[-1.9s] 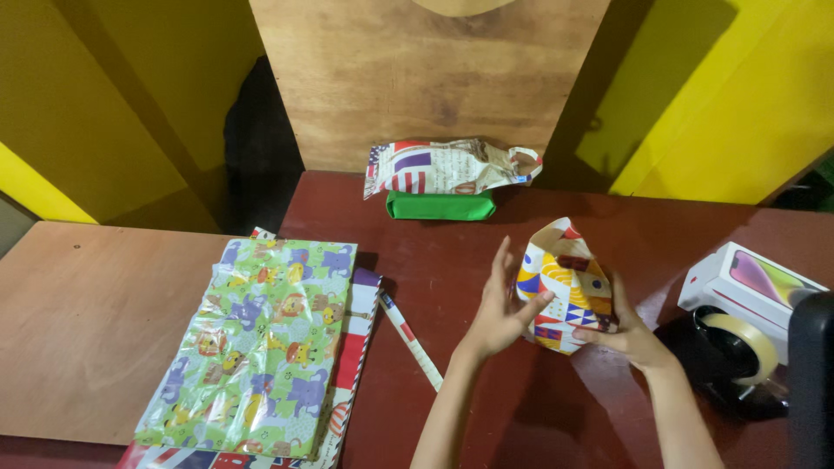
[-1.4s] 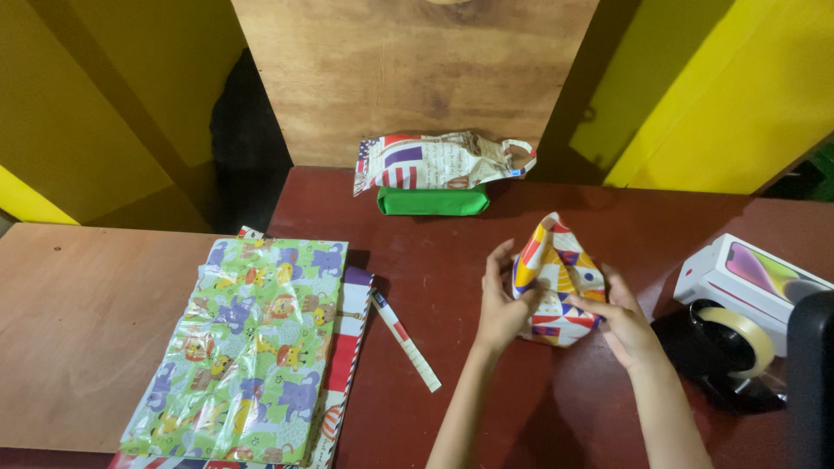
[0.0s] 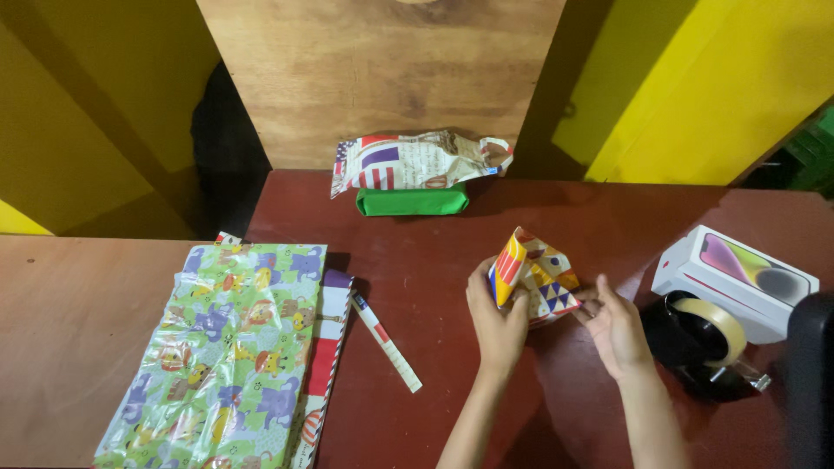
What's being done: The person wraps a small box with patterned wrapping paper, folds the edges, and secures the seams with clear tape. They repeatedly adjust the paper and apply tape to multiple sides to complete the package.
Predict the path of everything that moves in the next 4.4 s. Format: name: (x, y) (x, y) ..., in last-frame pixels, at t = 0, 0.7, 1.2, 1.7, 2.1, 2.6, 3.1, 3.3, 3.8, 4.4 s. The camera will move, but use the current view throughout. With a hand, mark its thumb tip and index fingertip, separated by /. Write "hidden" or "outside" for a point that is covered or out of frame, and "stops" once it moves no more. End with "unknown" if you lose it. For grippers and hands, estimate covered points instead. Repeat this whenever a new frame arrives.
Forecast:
small box in geometric patterned wrapping paper: (534, 279) (544, 290) (547, 287) (554, 289) (547, 286) (559, 293) (556, 290) (547, 277) (552, 293) (563, 304)
left hand: (519, 289)/(495, 260) (531, 284)/(512, 245) (515, 276)/(514, 252) (522, 276)/(519, 251) (515, 280)/(518, 244) (525, 278)/(524, 242) (533, 279)/(531, 249) (537, 288)/(514, 247) (561, 346)/(510, 256) (581, 336)/(522, 290)
right hand: (596, 286)/(583, 293) (547, 286)/(560, 241) (550, 272)/(593, 220) (540, 266)/(610, 182) (544, 256)/(579, 214) (553, 255)/(548, 241) (578, 259)/(599, 230) (544, 282)/(555, 270) (565, 300)/(555, 294) (592, 301)/(595, 271)

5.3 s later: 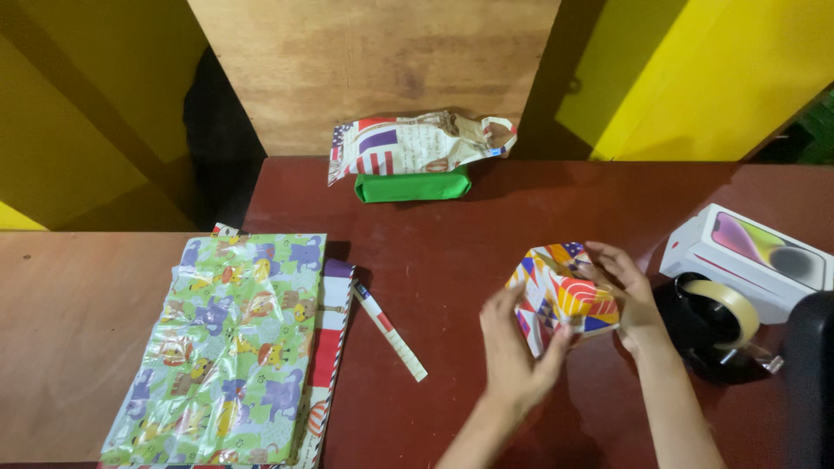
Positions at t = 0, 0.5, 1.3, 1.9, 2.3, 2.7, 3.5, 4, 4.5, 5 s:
small box in geometric patterned wrapping paper: (563, 297) (568, 306) (547, 304) (533, 305) (534, 302) (536, 298) (543, 285) (547, 287) (559, 293) (559, 293)
left hand: (572, 329)/(519, 280) (602, 303)/(618, 289) (575, 296)/(555, 281) (570, 244)/(542, 244) (558, 227)/(545, 211) (555, 264)/(489, 189) (550, 283)/(517, 238) (543, 285)/(512, 261) (545, 283)/(516, 251) (529, 301)/(522, 259)
right hand: (589, 269)/(588, 248) (582, 289)/(587, 258) (573, 279)/(569, 265) (559, 326)/(562, 325) (567, 319)/(567, 319) (573, 318)/(579, 315) (560, 284)/(574, 233) (586, 296)/(595, 286) (590, 303)/(586, 267) (614, 322)/(598, 318)

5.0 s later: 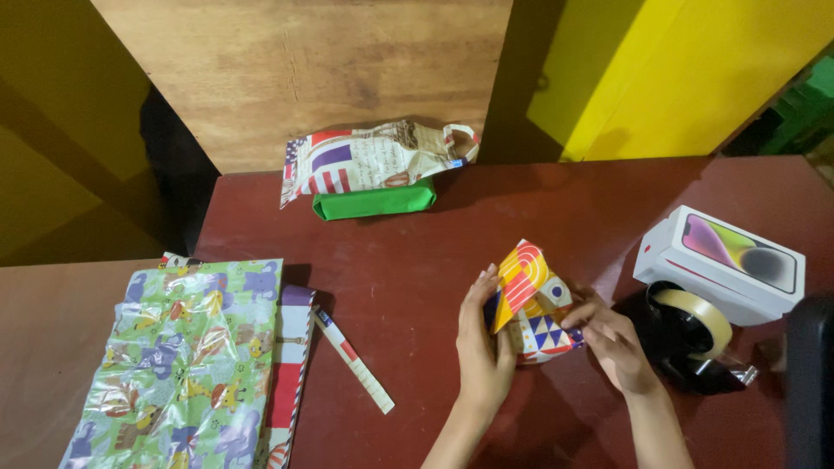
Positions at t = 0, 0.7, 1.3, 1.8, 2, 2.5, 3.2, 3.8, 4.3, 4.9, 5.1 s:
black tape dispenser with clear tape roll: (688, 336) (688, 336) (688, 336) (688, 336) (688, 336) (688, 336) (676, 334) (676, 334) (667, 324) stops
strip of clear tape: hidden hidden hidden hidden hidden hidden hidden (736, 378) (721, 384) (709, 381) (711, 381)
left hand: (501, 320)/(491, 277) (497, 329)/(474, 277) (524, 322)/(471, 264) (521, 319)/(478, 267) (522, 310)/(483, 264) (518, 316)/(507, 267) (721, 405)/(683, 306) (711, 391)/(717, 339) (709, 382)/(730, 360) (699, 382)/(725, 363) (700, 386)/(727, 364)
right hand: (591, 335)/(575, 330) (567, 336)/(571, 338) (565, 331)/(583, 283) (550, 323)/(583, 269) (549, 314)/(585, 265) (736, 323)/(736, 320) (712, 354)/(708, 354) (764, 389)/(757, 392) (745, 379)/(753, 393) (727, 372)/(710, 367) (724, 376)/(712, 371)

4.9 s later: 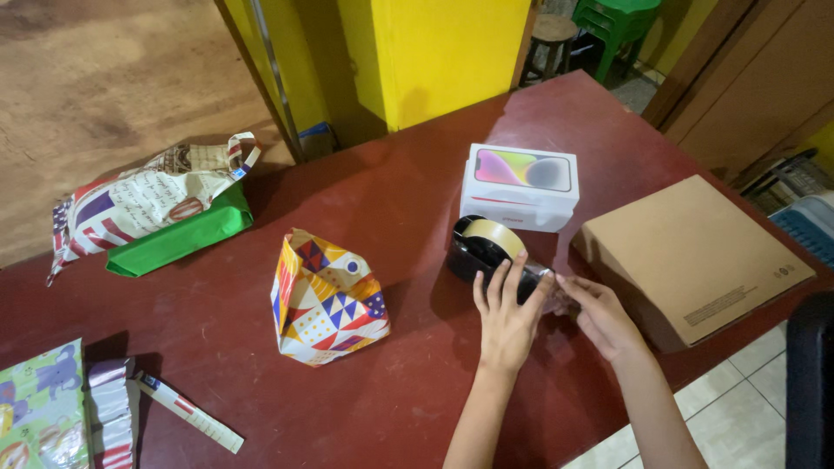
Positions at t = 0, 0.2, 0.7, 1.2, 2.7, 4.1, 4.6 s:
strip of clear tape: (558, 294) (559, 294) (556, 299) (551, 305) (501, 308) (392, 273) (388, 276)
left hand: (540, 300)/(549, 276) (542, 303)/(551, 276) (543, 303)/(530, 258) (546, 303)/(533, 258) (485, 311)/(482, 303) (378, 333)/(369, 313) (388, 336)/(385, 314)
right hand: (568, 281)/(556, 282) (567, 286)/(559, 285) (563, 281)/(557, 279) (561, 289)/(549, 281) (517, 311)/(517, 292) (404, 272)/(398, 265) (399, 281)/(394, 272)

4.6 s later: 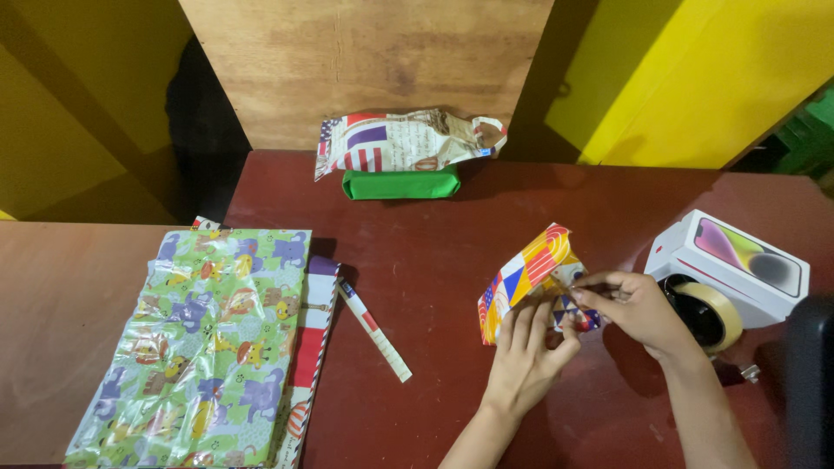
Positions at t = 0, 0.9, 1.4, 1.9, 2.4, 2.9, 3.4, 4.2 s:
left hand: (555, 343)/(569, 323) (569, 337)/(561, 291) (566, 340)/(556, 285) (533, 331)/(506, 292) (542, 325)/(497, 288) (528, 287)/(527, 273) (544, 318)/(524, 273) (542, 319)/(521, 270)
right hand: (581, 298)/(573, 288) (594, 289)/(596, 268) (583, 305)/(590, 275) (585, 292)/(584, 264) (552, 306)/(552, 291) (543, 310)/(583, 269) (549, 284)/(591, 235) (551, 275)/(584, 229)

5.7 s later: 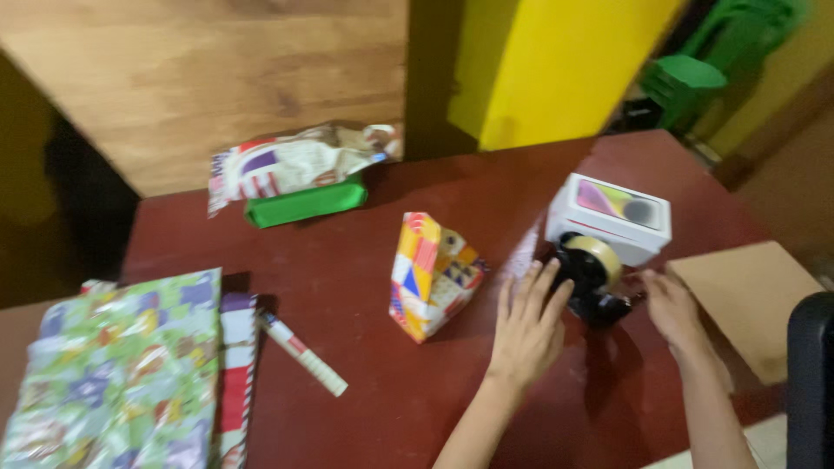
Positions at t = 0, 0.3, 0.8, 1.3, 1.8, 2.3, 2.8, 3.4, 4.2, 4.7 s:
strip of clear tape: hidden hidden hidden (629, 321) (616, 321) (617, 330) (616, 325) (611, 331) (561, 297) (492, 265)
left hand: (556, 317)/(564, 276) (615, 343)/(589, 269) (614, 326)/(617, 276) (615, 318)/(615, 292) (607, 319)/(618, 294) (609, 340)/(618, 332) (602, 325)/(580, 267) (604, 326)/(573, 260) (498, 332)/(496, 324) (427, 291)/(391, 254)
right hand: (646, 272)/(636, 272) (623, 301)/(617, 298) (636, 304)/(629, 304) (648, 334)/(647, 338) (630, 338)/(627, 342) (633, 331)/(620, 325) (630, 321)/(617, 317) (616, 329)/(610, 321) (560, 311)/(567, 281) (516, 260)/(512, 252)

